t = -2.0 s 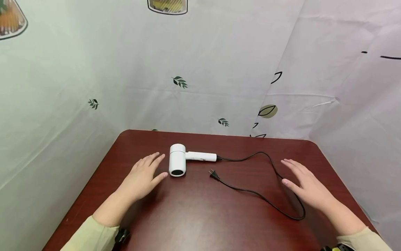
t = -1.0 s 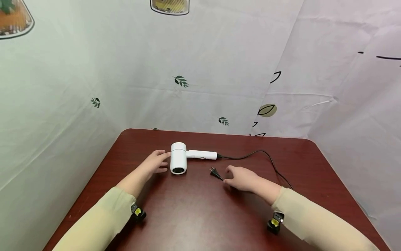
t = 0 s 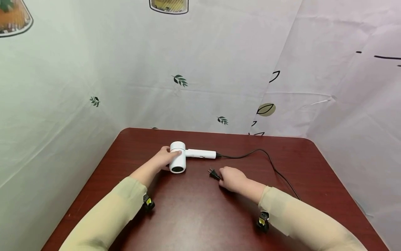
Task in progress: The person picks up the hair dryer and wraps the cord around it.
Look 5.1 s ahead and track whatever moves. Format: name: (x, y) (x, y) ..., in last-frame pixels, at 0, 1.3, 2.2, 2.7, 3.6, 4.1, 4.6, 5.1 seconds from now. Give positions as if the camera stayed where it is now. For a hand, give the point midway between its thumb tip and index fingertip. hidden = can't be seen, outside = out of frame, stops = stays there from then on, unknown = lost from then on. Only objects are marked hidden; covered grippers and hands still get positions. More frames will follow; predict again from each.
white hair dryer: (186, 155) (186, 155) (189, 147) (192, 151) (197, 154) (201, 157) (203, 161) (203, 166)
black power cord with plug: (276, 170) (276, 173) (265, 190) (250, 204) (239, 210) (238, 220) (235, 217) (223, 208)
left hand: (171, 151) (174, 154) (176, 146) (180, 150) (184, 152) (188, 154) (190, 157) (191, 160)
right hand: (219, 181) (227, 175) (235, 161) (230, 151) (224, 147) (224, 148) (222, 142) (232, 133)

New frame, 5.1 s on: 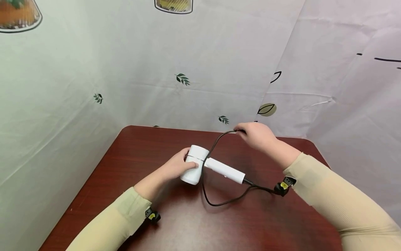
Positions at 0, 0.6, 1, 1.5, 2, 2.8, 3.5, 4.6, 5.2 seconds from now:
white hair dryer: (204, 164) (200, 161) (199, 159) (198, 158) (199, 161) (197, 161) (193, 156) (181, 145) (176, 140)
black power cord with plug: (226, 202) (218, 184) (218, 180) (215, 184) (210, 189) (199, 184) (188, 169) (227, 145) (222, 151)
left hand: (193, 158) (189, 157) (186, 155) (185, 155) (186, 158) (184, 158) (179, 155) (166, 146) (162, 142)
right hand: (234, 132) (249, 133) (255, 138) (258, 147) (261, 147) (270, 149) (281, 154) (292, 169) (296, 180)

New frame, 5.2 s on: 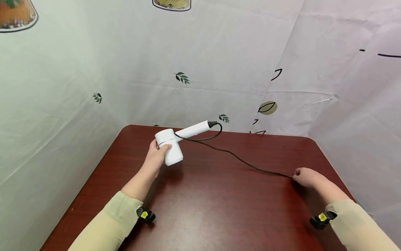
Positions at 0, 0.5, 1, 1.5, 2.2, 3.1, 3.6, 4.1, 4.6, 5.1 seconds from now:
white hair dryer: (176, 139) (171, 138) (167, 137) (165, 138) (168, 143) (178, 154) (185, 164) (187, 169) (188, 172) (189, 174)
black power cord with plug: (222, 150) (219, 153) (220, 156) (220, 155) (229, 144) (234, 138) (236, 145) (235, 153) (230, 161) (226, 166)
left hand: (162, 141) (156, 140) (152, 139) (149, 139) (151, 143) (164, 149) (171, 157) (175, 162) (176, 163) (179, 166)
right hand: (297, 179) (299, 186) (294, 190) (300, 181) (310, 144) (326, 106) (334, 95) (327, 102) (314, 113) (297, 124)

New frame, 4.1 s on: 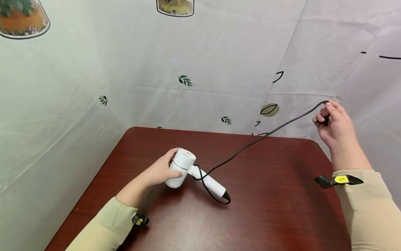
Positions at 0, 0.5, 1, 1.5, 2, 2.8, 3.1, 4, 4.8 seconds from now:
white hair dryer: (190, 170) (191, 172) (192, 175) (191, 165) (187, 150) (175, 135) (174, 135) (175, 139) (175, 144)
black power cord with plug: (237, 154) (232, 162) (228, 167) (221, 152) (227, 147) (206, 140) (202, 143) (196, 154) (203, 156)
left hand: (178, 162) (179, 164) (181, 167) (177, 160) (172, 150) (160, 140) (157, 139) (160, 140) (159, 144)
right hand: (328, 103) (316, 114) (298, 125) (282, 142) (277, 159) (259, 185) (253, 199) (216, 240) (232, 189)

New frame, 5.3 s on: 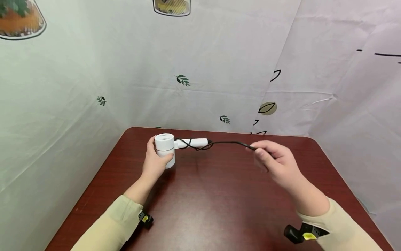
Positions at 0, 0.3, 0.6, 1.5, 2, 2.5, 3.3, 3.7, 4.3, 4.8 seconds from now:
white hair dryer: (175, 146) (177, 151) (179, 155) (183, 164) (184, 166) (185, 167) (194, 170) (193, 163) (187, 151) (184, 149)
black power cord with plug: (212, 144) (214, 143) (213, 148) (218, 158) (217, 161) (217, 170) (222, 174) (220, 164) (218, 151) (211, 151)
left hand: (159, 145) (162, 148) (163, 151) (169, 159) (170, 160) (171, 162) (180, 165) (178, 160) (171, 151) (168, 150)
right hand: (251, 151) (259, 134) (266, 124) (274, 116) (268, 123) (259, 131) (247, 138) (241, 151) (228, 177) (214, 198)

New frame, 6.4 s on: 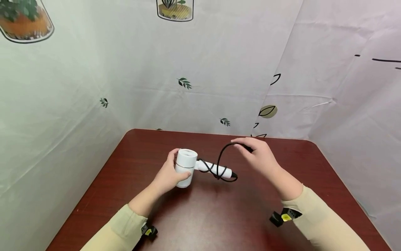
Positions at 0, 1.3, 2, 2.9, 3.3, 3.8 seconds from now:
white hair dryer: (195, 166) (200, 168) (195, 158) (191, 158) (193, 160) (194, 164)
black power cord with plug: (218, 167) (225, 174) (221, 159) (217, 159) (218, 162) (221, 166)
right hand: (231, 146) (231, 159) (225, 177) (229, 178) (236, 169) (238, 162)

